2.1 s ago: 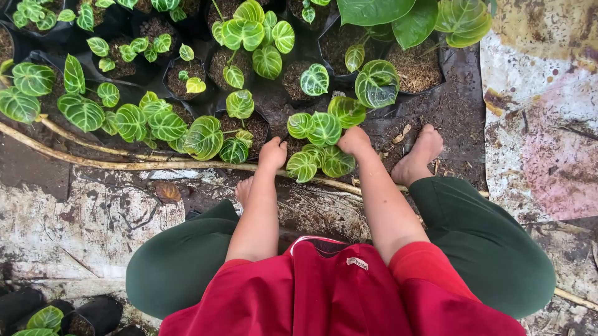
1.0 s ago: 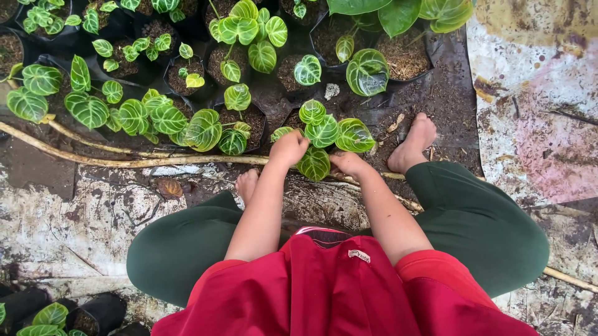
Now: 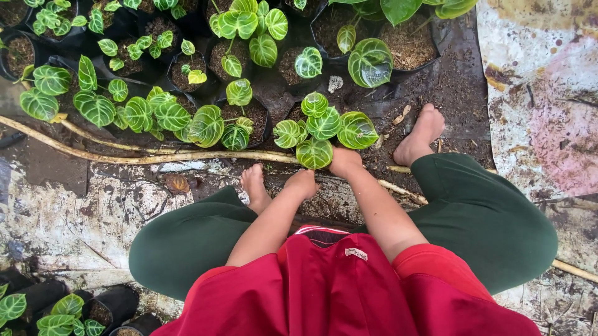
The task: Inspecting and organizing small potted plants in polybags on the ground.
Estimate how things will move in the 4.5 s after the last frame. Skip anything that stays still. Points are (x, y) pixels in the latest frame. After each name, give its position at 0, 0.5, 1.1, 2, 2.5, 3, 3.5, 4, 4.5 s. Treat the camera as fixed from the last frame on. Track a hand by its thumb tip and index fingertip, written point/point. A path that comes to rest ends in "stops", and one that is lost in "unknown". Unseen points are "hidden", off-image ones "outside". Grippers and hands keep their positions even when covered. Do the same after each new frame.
left hand: (319, 186)/(309, 177) (315, 180)/(304, 175) (312, 177)/(303, 172) (306, 179)/(297, 174) (301, 177)/(295, 170) (298, 167)/(300, 163) (305, 164)/(298, 166) (305, 160)/(290, 162) (303, 155)/(292, 159)

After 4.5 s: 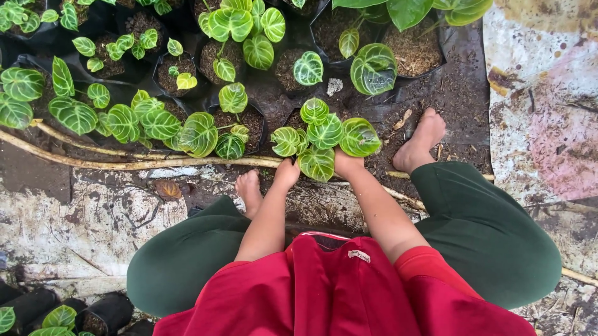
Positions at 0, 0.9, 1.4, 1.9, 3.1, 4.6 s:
polybag plant with several veined leaves: (317, 135) (321, 139) (321, 139) (320, 137) (316, 141) (310, 147)
left hand: (303, 164)/(291, 166) (307, 160)/(300, 165) (304, 159)/(300, 164) (298, 157)/(292, 161) (295, 164)/(294, 172) (282, 130)/(283, 133)
right hand: (326, 162)/(327, 147) (330, 176)/(329, 159) (332, 176)/(328, 157) (338, 171)/(342, 169) (324, 122)/(331, 119) (332, 150)/(335, 153)

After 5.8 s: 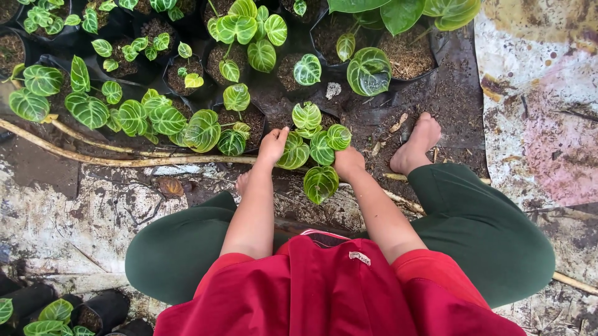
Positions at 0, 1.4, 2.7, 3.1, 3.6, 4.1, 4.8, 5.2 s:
polybag plant with several veined leaves: (314, 146) (313, 145) (315, 134) (316, 130) (315, 130) (317, 125) stops
left hand: (287, 127)/(288, 138) (294, 128)/(292, 129) (287, 136)/(282, 140) (287, 135)/(283, 140) (286, 136)/(283, 141) (313, 127)/(307, 129) (372, 144)/(371, 139) (375, 129)/(376, 125)
right hand: (335, 162)/(336, 155) (412, 120)/(408, 126) (336, 123)/(341, 126) (340, 116)/(342, 120) (339, 118)/(340, 122) (373, 114)/(371, 122) (398, 76)/(404, 88) (413, 92)/(415, 94)

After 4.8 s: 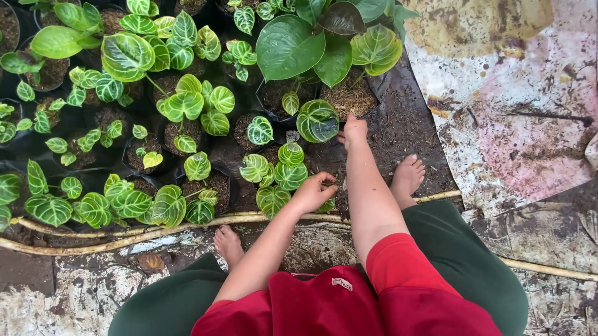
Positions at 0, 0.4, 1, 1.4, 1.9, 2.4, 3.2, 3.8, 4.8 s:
polybag plant with large yellow-green leaf and tan mulch: (349, 94) (352, 100) (362, 138) (362, 168) (364, 177) (367, 178) (359, 178) (364, 183) (361, 178)
left hand: (334, 189)/(334, 182) (335, 173)/(335, 169) (343, 168)/(332, 159) (347, 178)/(332, 162) (344, 188)/(339, 167) (340, 206)/(339, 185) (326, 217)/(329, 194) (334, 215)/(334, 193) (345, 205)/(345, 188)
right hand: (351, 112)/(359, 119) (367, 124)/(371, 124) (375, 165)/(375, 160) (368, 189)/(366, 188) (365, 188)/(371, 177) (364, 191)/(372, 183) (360, 187)/(371, 178) (363, 191)/(367, 185) (362, 187)/(369, 177)

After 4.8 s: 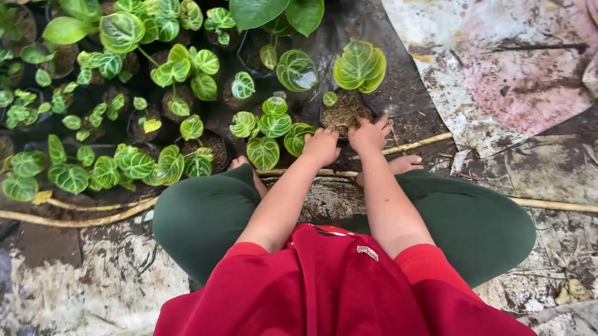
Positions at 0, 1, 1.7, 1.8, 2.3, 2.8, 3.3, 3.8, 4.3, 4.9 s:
left hand: (338, 149)/(337, 134) (341, 133)/(341, 134) (339, 137)/(340, 135) (338, 136)/(340, 137) (337, 134)/(340, 133) (328, 123)/(322, 116) (319, 120)/(317, 111) (316, 120)/(316, 113) (321, 120)/(321, 122) (323, 122)/(320, 122)
right hand: (352, 128)/(359, 120) (353, 128)/(360, 121) (344, 133)/(359, 116) (343, 130)/(360, 114) (349, 126)/(361, 112) (336, 132)/(338, 127) (337, 134)/(339, 129) (334, 134)/(340, 131) (334, 128)/(328, 120) (333, 132)/(333, 126)

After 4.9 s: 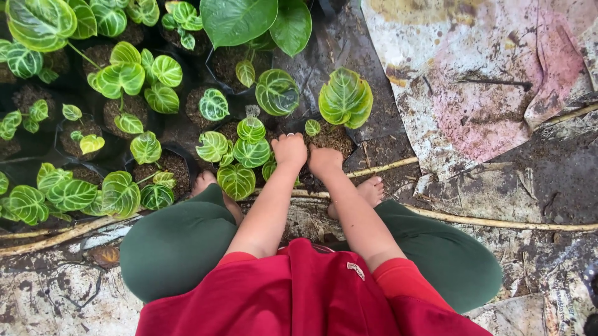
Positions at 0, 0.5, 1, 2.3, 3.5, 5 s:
left hand: (301, 144)/(298, 142) (301, 148)/(298, 147) (293, 149)/(295, 148) (315, 162)/(317, 159) (324, 153)/(321, 147) (316, 157)/(323, 145)
right hand: (312, 158)/(311, 149) (314, 161)/(318, 152) (314, 144)/(314, 145) (331, 154)/(338, 150) (341, 139)/(346, 139) (335, 134)/(338, 135)

